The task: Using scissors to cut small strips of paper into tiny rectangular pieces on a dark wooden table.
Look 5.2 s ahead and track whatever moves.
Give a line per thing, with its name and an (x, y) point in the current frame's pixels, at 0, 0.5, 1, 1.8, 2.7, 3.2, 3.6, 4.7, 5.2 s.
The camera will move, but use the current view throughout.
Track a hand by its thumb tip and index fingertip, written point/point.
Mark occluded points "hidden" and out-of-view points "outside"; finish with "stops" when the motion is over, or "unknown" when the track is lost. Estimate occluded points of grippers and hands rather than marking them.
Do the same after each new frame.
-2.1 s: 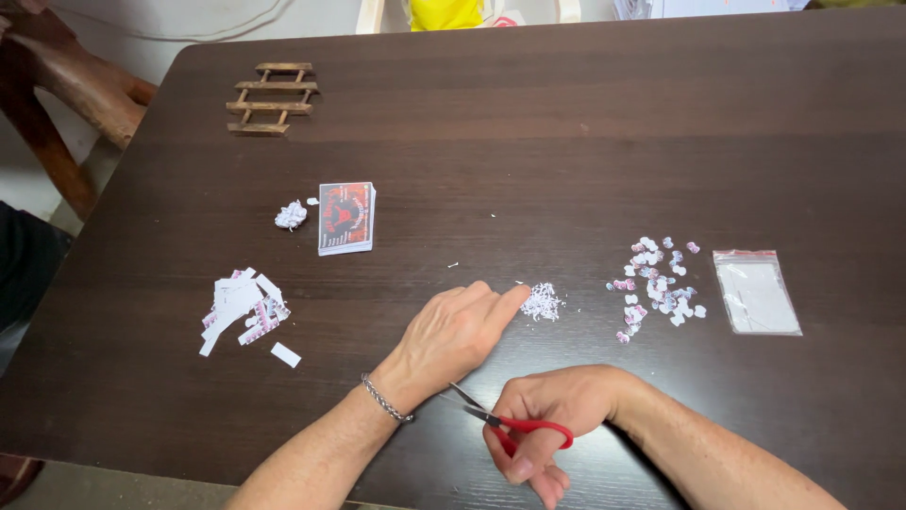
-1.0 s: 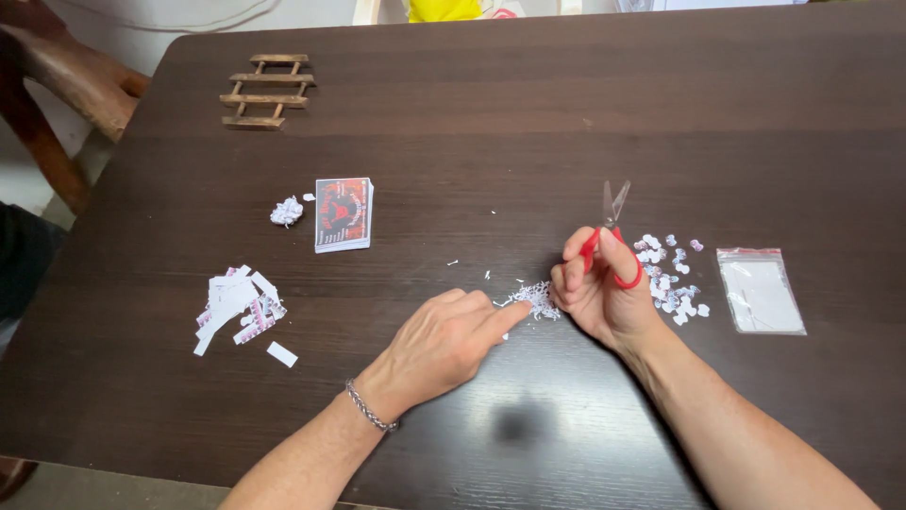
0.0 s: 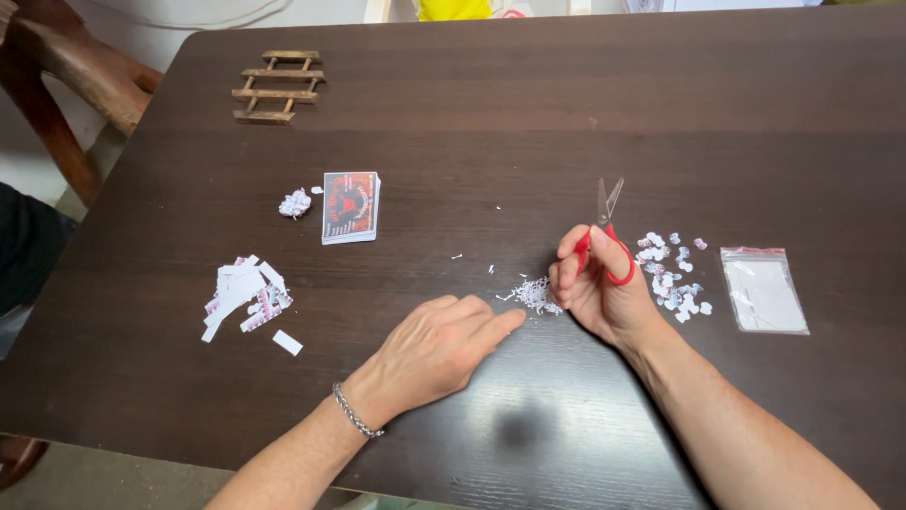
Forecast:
red-handled scissors: (603, 232) (604, 234) (550, 288) (505, 308) (500, 312) (502, 313) (518, 300) (500, 314) (513, 302)
tiny printed paper piece: hidden hidden hidden (494, 271) (489, 280) (488, 280) (486, 280) (481, 281) (473, 274)
left hand: (495, 339)/(522, 313) (490, 497)/(493, 504) (448, 318)/(449, 333) (486, 276)/(473, 256) (479, 282)/(464, 256) (475, 283)/(467, 250) (466, 268)/(477, 256) (470, 283)/(462, 242) (465, 271)/(449, 232)
right hand: (595, 229)/(561, 247) (592, 231)/(564, 255) (507, 307)/(506, 317) (472, 331)/(490, 344) (470, 335)/(499, 352) (471, 340)/(489, 353) (480, 336)/(494, 342) (473, 346)/(485, 350) (478, 337)/(488, 342)

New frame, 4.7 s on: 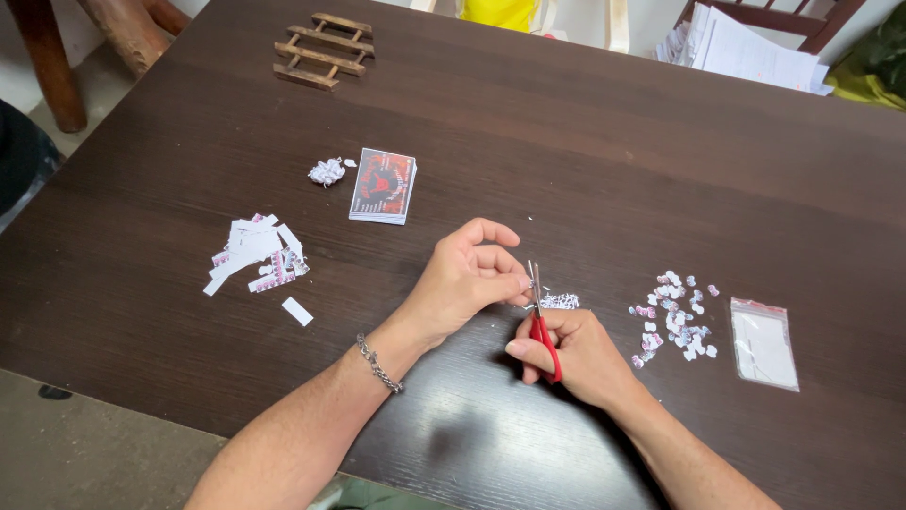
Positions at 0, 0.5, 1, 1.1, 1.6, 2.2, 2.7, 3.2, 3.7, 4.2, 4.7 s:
left hand: (521, 285)/(516, 243) (522, 272)/(506, 230) (524, 273)/(505, 236) (523, 273)/(503, 236) (523, 282)/(506, 246) (527, 288)/(515, 252) (529, 284)/(534, 279) (522, 275)/(524, 261) stops

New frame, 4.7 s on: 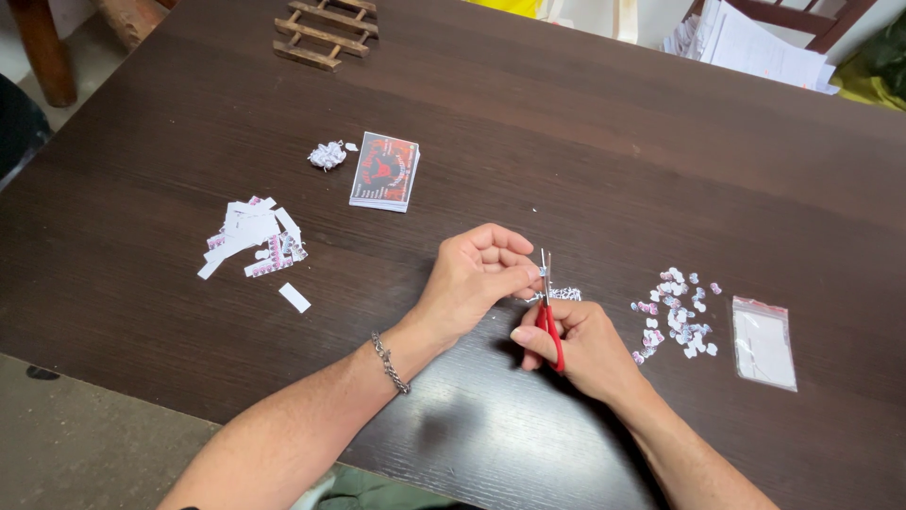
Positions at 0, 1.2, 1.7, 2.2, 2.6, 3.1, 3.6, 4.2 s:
left hand: (534, 274)/(531, 250) (529, 267)/(515, 236) (530, 267)/(516, 234) (524, 257)/(511, 233) (534, 276)/(523, 244) (531, 269)/(520, 245) (539, 283)/(528, 256) (533, 275)/(522, 248)

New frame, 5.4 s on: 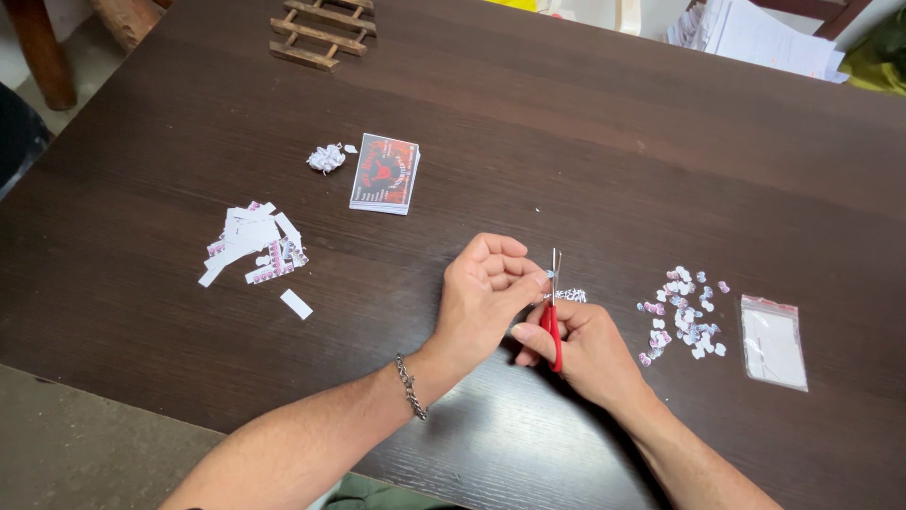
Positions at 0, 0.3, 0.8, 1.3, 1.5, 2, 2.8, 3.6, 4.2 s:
red-handled scissors: (552, 307) (570, 308) (548, 396) (550, 411) (542, 404) (550, 371) (563, 361) (892, 381) outside
short paper strip with one printed side: (296, 303) (296, 303) (296, 303) (296, 303) (296, 303) (329, 343) (280, 287) (485, 402) (596, 309)
left hand: (538, 278)/(522, 253) (535, 269)/(521, 246) (600, 305)/(616, 319) (599, 311)/(628, 333) (542, 294)/(571, 313) (358, 448)/(325, 352) (245, 293)/(255, 299) (476, 445)/(484, 424) (628, 296)/(614, 308)
right hand: (512, 329)/(520, 339) (522, 333)/(533, 332) (559, 455)/(553, 446) (560, 470)/(563, 462) (554, 466)/(564, 454) (566, 423)/(549, 428) (567, 408)/(564, 421) outside/(786, 437) outside

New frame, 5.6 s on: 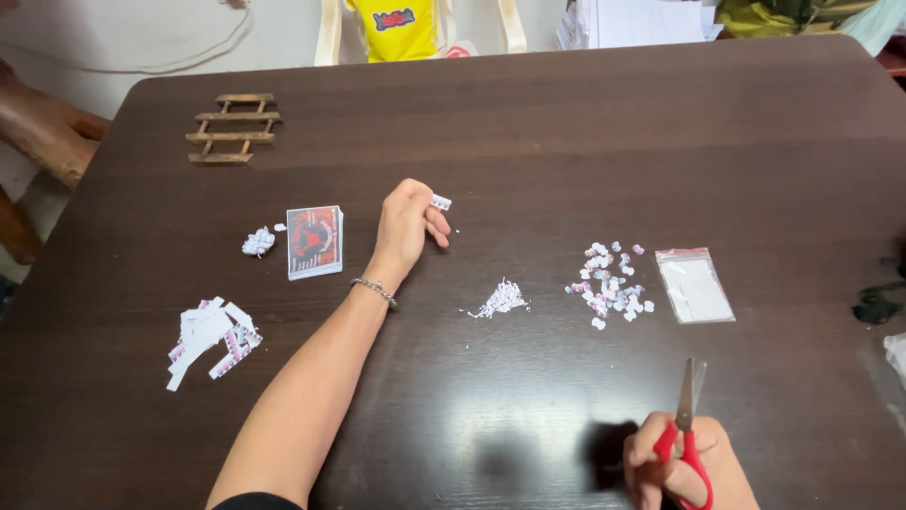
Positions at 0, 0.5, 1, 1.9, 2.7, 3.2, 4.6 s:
red-handled scissors: (682, 431) (685, 431) (644, 381) (540, 271) (490, 327) (494, 322) (482, 347)
short paper strip with one printed side: (439, 203) (445, 313) (511, 286) (481, 279) (489, 280) (491, 285) (457, 293)
left hand: (426, 197)/(430, 208) (455, 294)/(441, 308) (514, 271)/(503, 283) (469, 285)/(473, 282) (477, 289)/(480, 303) (478, 292)/(479, 315) (459, 298)/(454, 314)
right hand: (645, 464)/(636, 470) (667, 471)/(639, 469) (599, 406)/(608, 422) (494, 299)/(507, 277) (458, 353)/(477, 352) (464, 346)/(478, 352) (456, 384)/(471, 383)

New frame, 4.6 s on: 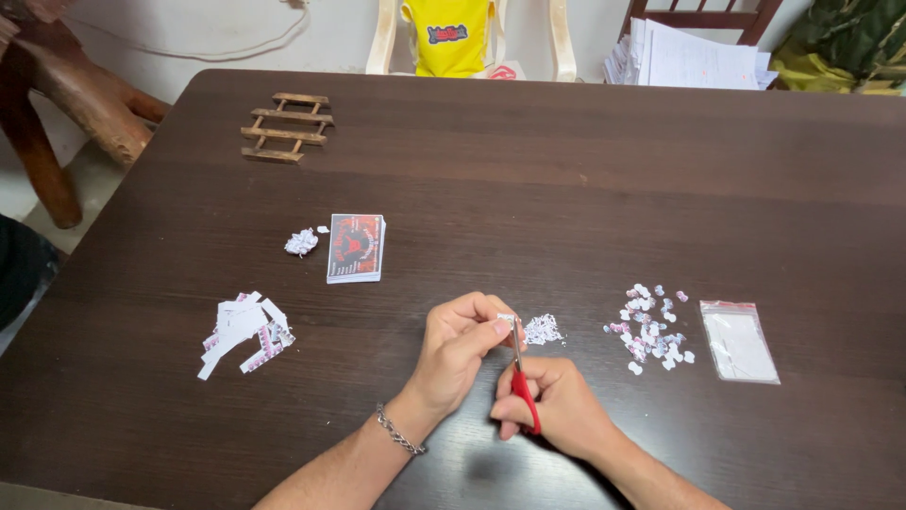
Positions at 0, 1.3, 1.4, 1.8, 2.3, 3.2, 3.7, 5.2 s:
right hand: (488, 408)/(504, 410) (489, 396)/(511, 413) (490, 397)/(514, 414) (493, 393)/(524, 415) (487, 396)/(524, 412) (488, 395)/(526, 411) stops

